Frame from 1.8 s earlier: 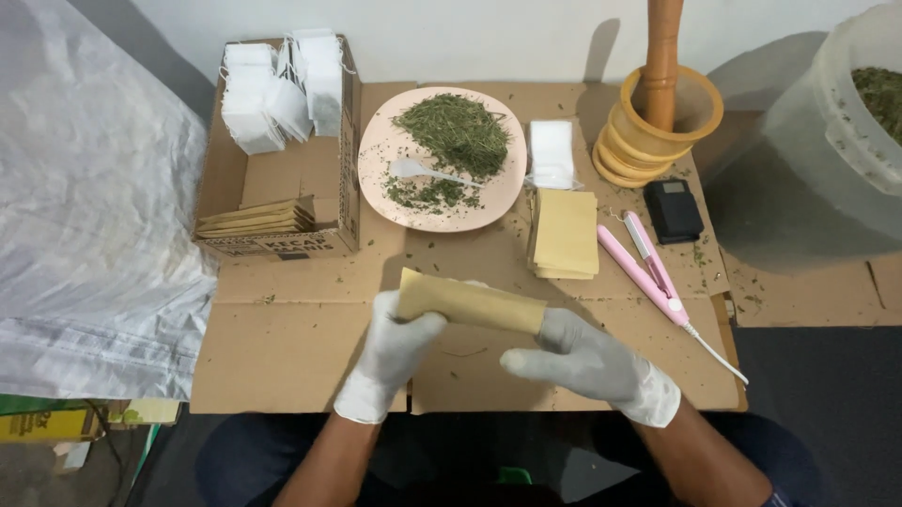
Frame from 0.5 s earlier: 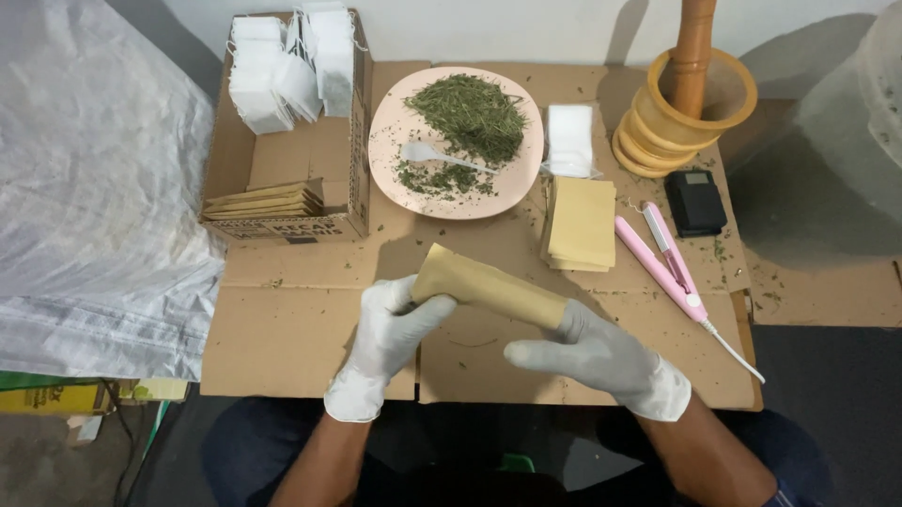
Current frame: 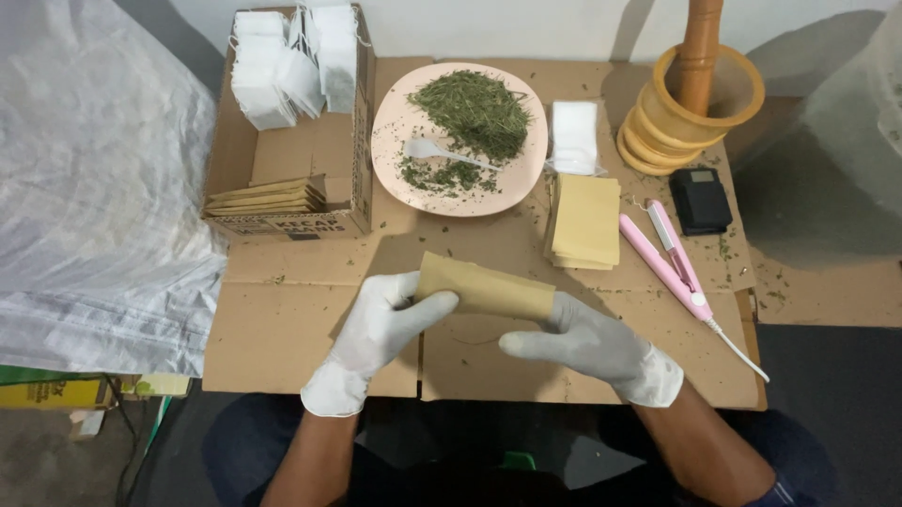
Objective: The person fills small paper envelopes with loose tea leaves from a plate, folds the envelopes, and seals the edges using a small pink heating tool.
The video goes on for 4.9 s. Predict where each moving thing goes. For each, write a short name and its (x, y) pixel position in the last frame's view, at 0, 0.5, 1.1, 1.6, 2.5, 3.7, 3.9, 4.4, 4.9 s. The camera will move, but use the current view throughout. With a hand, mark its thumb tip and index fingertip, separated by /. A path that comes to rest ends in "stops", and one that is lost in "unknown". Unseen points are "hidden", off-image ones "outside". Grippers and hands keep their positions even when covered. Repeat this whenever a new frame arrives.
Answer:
brown paper envelope: (486, 289) (464, 262) (479, 255) (498, 298) (469, 259) (486, 332) (489, 337) (515, 305) (500, 285)
left hand: (447, 303)/(450, 301) (445, 271)/(452, 261) (447, 278)/(456, 268) (471, 302)/(487, 283) (452, 282)/(470, 257) (468, 282)/(477, 273) (470, 282)/(479, 277) (500, 305)/(511, 274) (480, 294)/(488, 267)
right hand: (494, 342)/(456, 283) (511, 293)/(483, 263) (525, 276)/(553, 224) (530, 294)/(545, 291) (557, 265)/(530, 289) (504, 292)/(490, 273) (505, 288)/(494, 285) (548, 260)/(539, 251) (640, 278)/(680, 252)

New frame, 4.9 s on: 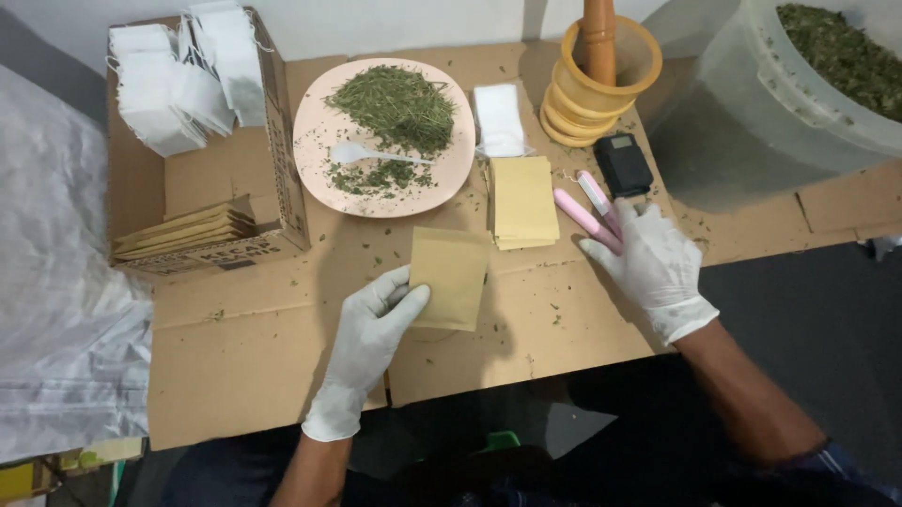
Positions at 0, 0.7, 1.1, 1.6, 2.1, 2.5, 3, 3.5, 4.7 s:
brown paper envelope: (448, 279) (458, 289) (465, 300) (465, 303) (465, 298) hidden hidden hidden hidden
pink heat sealing tool: (598, 218) (553, 257) (503, 270) (498, 270) (495, 274) (477, 272) (468, 242) stops
left hand: (430, 291)/(434, 263) (434, 300)/(445, 275) (441, 306)/(452, 285) (447, 307)/(456, 287) (447, 311)/(450, 276) (459, 292)/(453, 241) (455, 255)/(455, 213) (457, 254)/(452, 204) (445, 256)/(441, 210)
right hand: (581, 247)/(612, 216) (554, 284)/(532, 225) (506, 295)/(498, 250) (502, 288)/(493, 254) (500, 288)/(487, 255) (483, 288)/(474, 254) (480, 265)/(467, 222) (476, 260)/(461, 213) (479, 256)/(465, 218)

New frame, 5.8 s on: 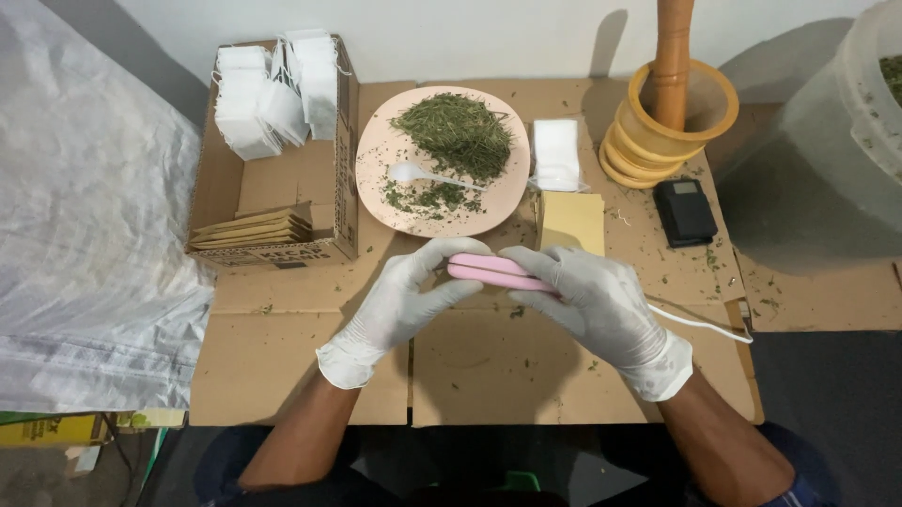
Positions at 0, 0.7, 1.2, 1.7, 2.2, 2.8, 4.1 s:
right hand: (518, 295)/(509, 254) (504, 309)/(495, 262) (503, 310)/(495, 265) (507, 306)/(501, 259) (517, 300)/(506, 256) stops

